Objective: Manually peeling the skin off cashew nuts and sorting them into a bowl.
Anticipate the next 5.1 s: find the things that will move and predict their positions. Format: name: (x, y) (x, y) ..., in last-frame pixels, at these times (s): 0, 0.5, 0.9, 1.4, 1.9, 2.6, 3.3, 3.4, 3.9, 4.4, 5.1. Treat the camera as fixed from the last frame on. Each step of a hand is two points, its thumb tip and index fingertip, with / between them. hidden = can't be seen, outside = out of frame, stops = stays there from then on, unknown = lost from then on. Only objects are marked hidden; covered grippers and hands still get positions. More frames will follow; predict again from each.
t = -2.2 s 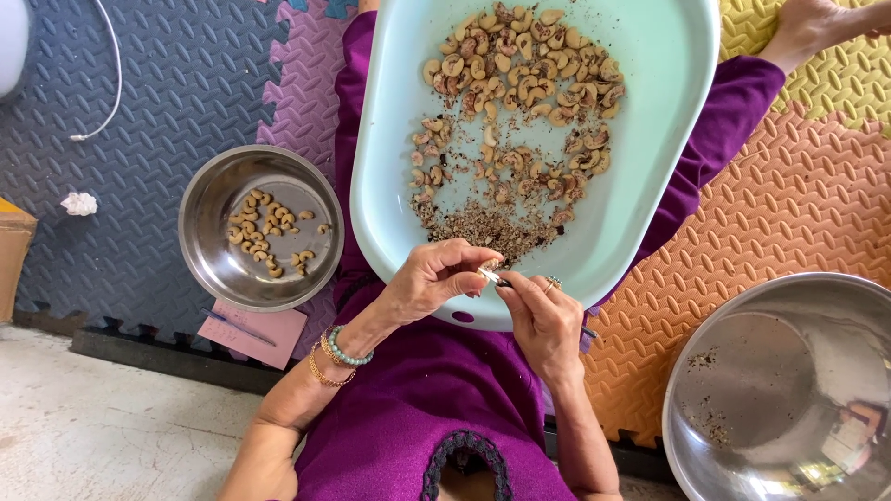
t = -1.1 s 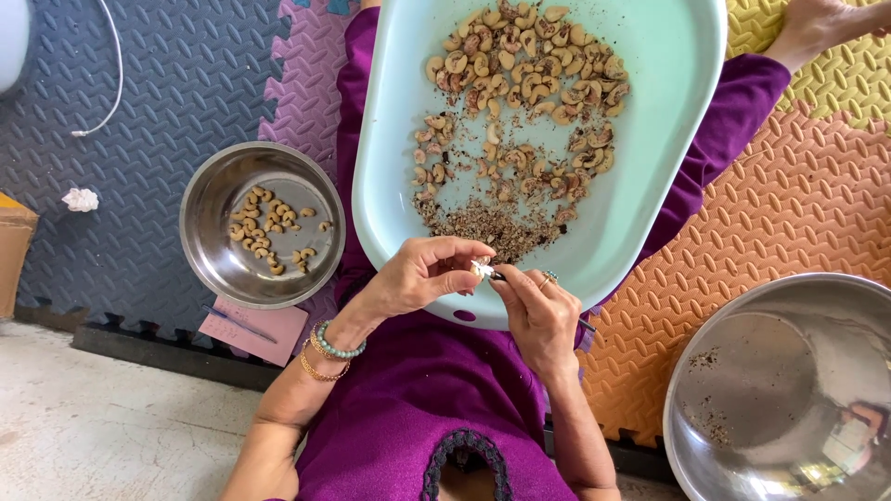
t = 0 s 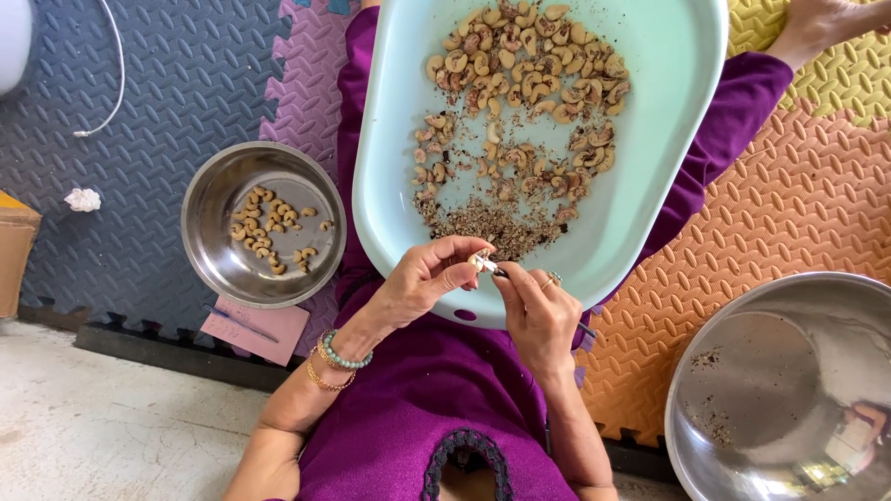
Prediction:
left hand: (473, 270)/(486, 250) (472, 262)/(484, 239) (465, 261)/(482, 243) (470, 264)/(486, 245) (469, 263)/(482, 247) (474, 259)/(484, 243) (467, 256)/(476, 238) (466, 254)/(475, 238) (466, 254)/(472, 238) (467, 252)/(475, 233) (479, 267)/(477, 250)

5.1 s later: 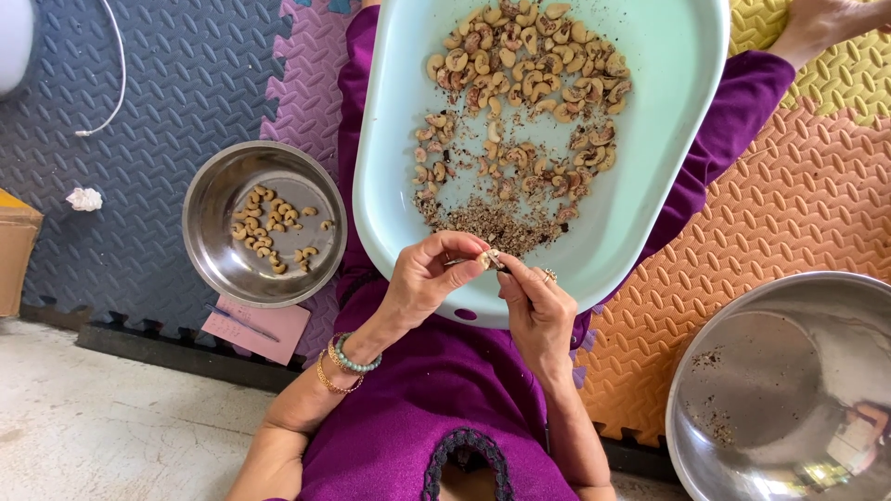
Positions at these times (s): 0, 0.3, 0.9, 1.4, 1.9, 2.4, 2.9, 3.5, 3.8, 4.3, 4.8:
cashew nut: (489, 257) (493, 257) (486, 260) (487, 265) (484, 266) (485, 273) (489, 274) (495, 276) (492, 275) stops
small black-handled peeling knife: (505, 271) (507, 275) (503, 276) (508, 275) (518, 280) (517, 283) (521, 277) (526, 277) (525, 279) (511, 285) (510, 285)
left hand: (480, 267)/(478, 250) (479, 272)/(485, 243) (480, 271)/(486, 249) (482, 278)/(490, 254) (485, 278)/(488, 255) (489, 286)/(491, 260) (485, 287)/(492, 260) (491, 293)/(497, 262) (487, 293)/(493, 262) stops
right hand: (506, 274)/(500, 257) (508, 278)/(497, 263) (508, 280)/(492, 267) (513, 280)/(498, 267) (497, 279)/(503, 262) (486, 280)/(497, 269) (514, 279)/(507, 265) (502, 277)/(505, 269) (501, 279)/(508, 268) (510, 288)/(500, 277) (512, 289)/(499, 279)

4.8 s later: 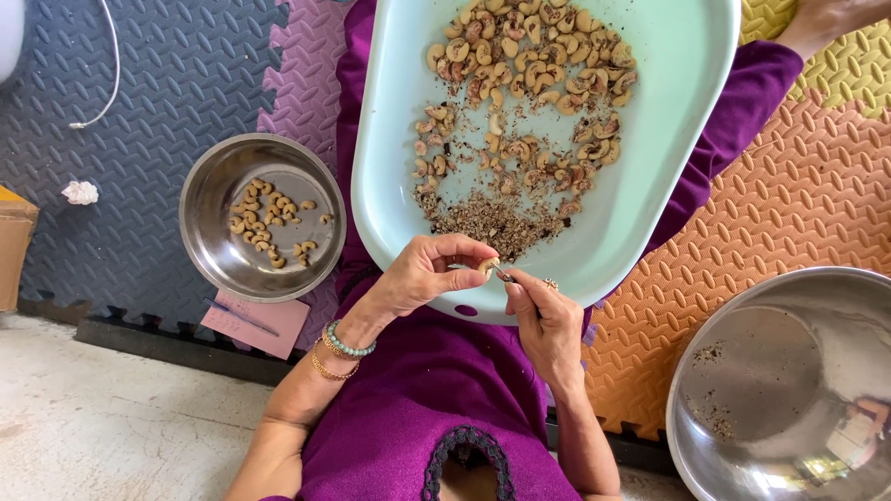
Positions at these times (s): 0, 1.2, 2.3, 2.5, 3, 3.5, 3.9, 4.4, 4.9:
cashew nut: (489, 264) (491, 262) (487, 252) (486, 249) stops
small black-handled peeling knife: (511, 281) (505, 276) (504, 272) (503, 267) (520, 260) (505, 269) (515, 259) stops
left hand: (486, 282)/(491, 253) (485, 280)/(497, 251) (489, 274)/(491, 240) (489, 273)/(489, 237) (488, 266)/(488, 234) (487, 268)/(484, 232) (490, 274)/(486, 239) (492, 266)/(484, 233) (490, 265)/(486, 231)
right hand: (513, 285)/(500, 275) (511, 282)/(494, 278) (508, 276)/(505, 258) (508, 269)/(509, 255) (523, 259)/(524, 242) (506, 271)/(502, 256) (518, 264)/(513, 249) stops

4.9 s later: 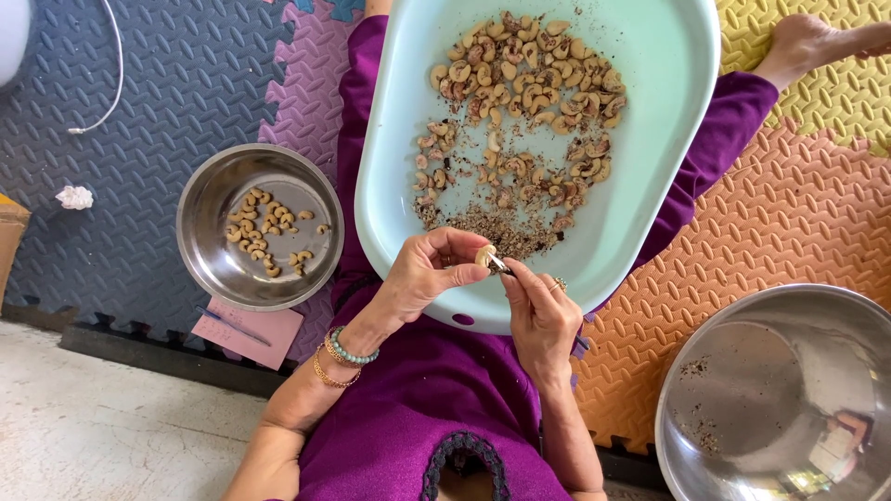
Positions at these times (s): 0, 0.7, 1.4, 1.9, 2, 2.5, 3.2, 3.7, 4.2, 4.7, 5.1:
cashew nut: (484, 255) (478, 258) (486, 258) (494, 263) (494, 264) (493, 276) (487, 259) (481, 253) (482, 254) (481, 254) (474, 250)
small black-handled peeling knife: (508, 271) (500, 265) (510, 270) (522, 280) (524, 280) (524, 280) (518, 284) (513, 274) (502, 275) (501, 274) (496, 261)
left hand: (487, 275)/(483, 242) (480, 270)/(478, 244) (484, 268)/(488, 244) (490, 273)/(495, 250) (489, 272)/(495, 251) (484, 284)/(496, 256) (488, 268)/(493, 244) (481, 261)/(478, 242) (482, 265)/(474, 251) (481, 261)/(472, 258) (472, 253)/(467, 250)
right hand: (508, 276)/(506, 263) (501, 267)/(501, 255) (510, 274)/(503, 262) (500, 277)/(505, 261) (501, 275)/(506, 261) (500, 276)/(504, 263) (492, 278)/(499, 274) (521, 274)/(505, 265) (502, 279)/(499, 265) (502, 277)/(502, 264) (494, 265)/(497, 253)

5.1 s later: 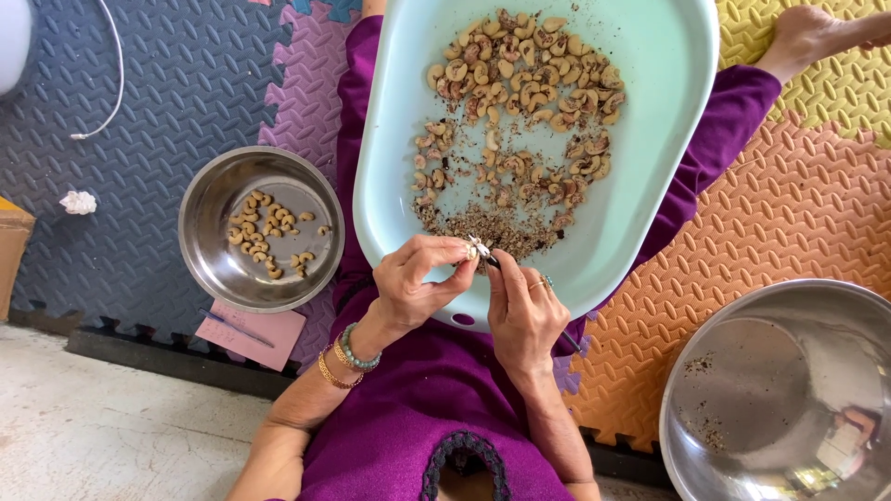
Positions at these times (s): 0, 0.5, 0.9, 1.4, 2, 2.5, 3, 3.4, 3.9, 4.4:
right hand: (493, 266)/(496, 253) (499, 269)/(493, 260) (495, 272)/(490, 259) (511, 263)/(511, 246) (496, 272)/(493, 255) (507, 272)/(498, 257) (504, 272)/(493, 262) stops

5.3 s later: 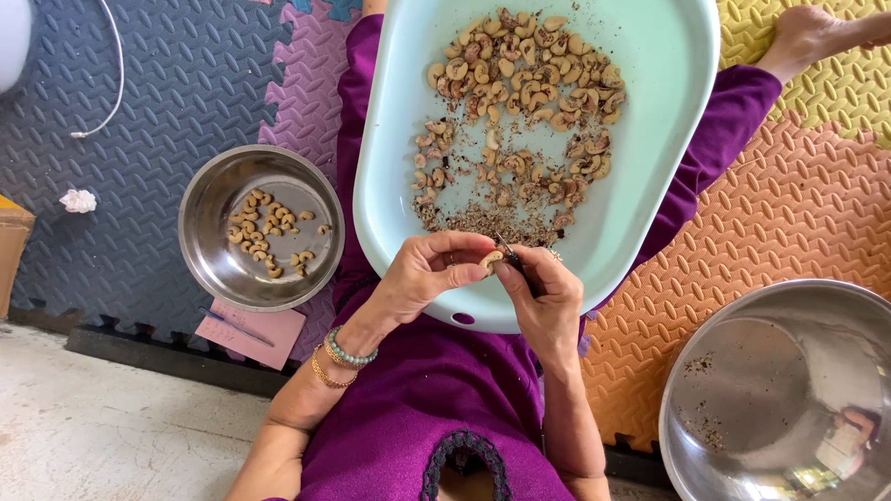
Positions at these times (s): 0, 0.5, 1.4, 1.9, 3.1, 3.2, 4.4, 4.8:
cashew nut: (490, 259) (486, 257) (482, 262) (484, 268) (496, 276) (498, 267) (510, 254) (542, 267)
small black-handled peeling knife: (517, 263) (507, 274) (504, 277) (524, 260) (561, 295) (548, 287) (536, 271) (567, 287)
left hand: (482, 274)/(487, 243) (478, 271)/(485, 242) (481, 281)/(484, 252) (483, 285)/(488, 257) (487, 294)/(503, 263) (486, 286)/(502, 257) (494, 274)/(510, 245) (528, 285)/(543, 256)
right hand: (498, 266)/(499, 251) (507, 280)/(501, 264) (506, 275)/(504, 263) (530, 262)/(533, 249) (536, 289)/(538, 267) (539, 297)/(542, 263) (535, 272)/(541, 254) (564, 294)/(569, 271)

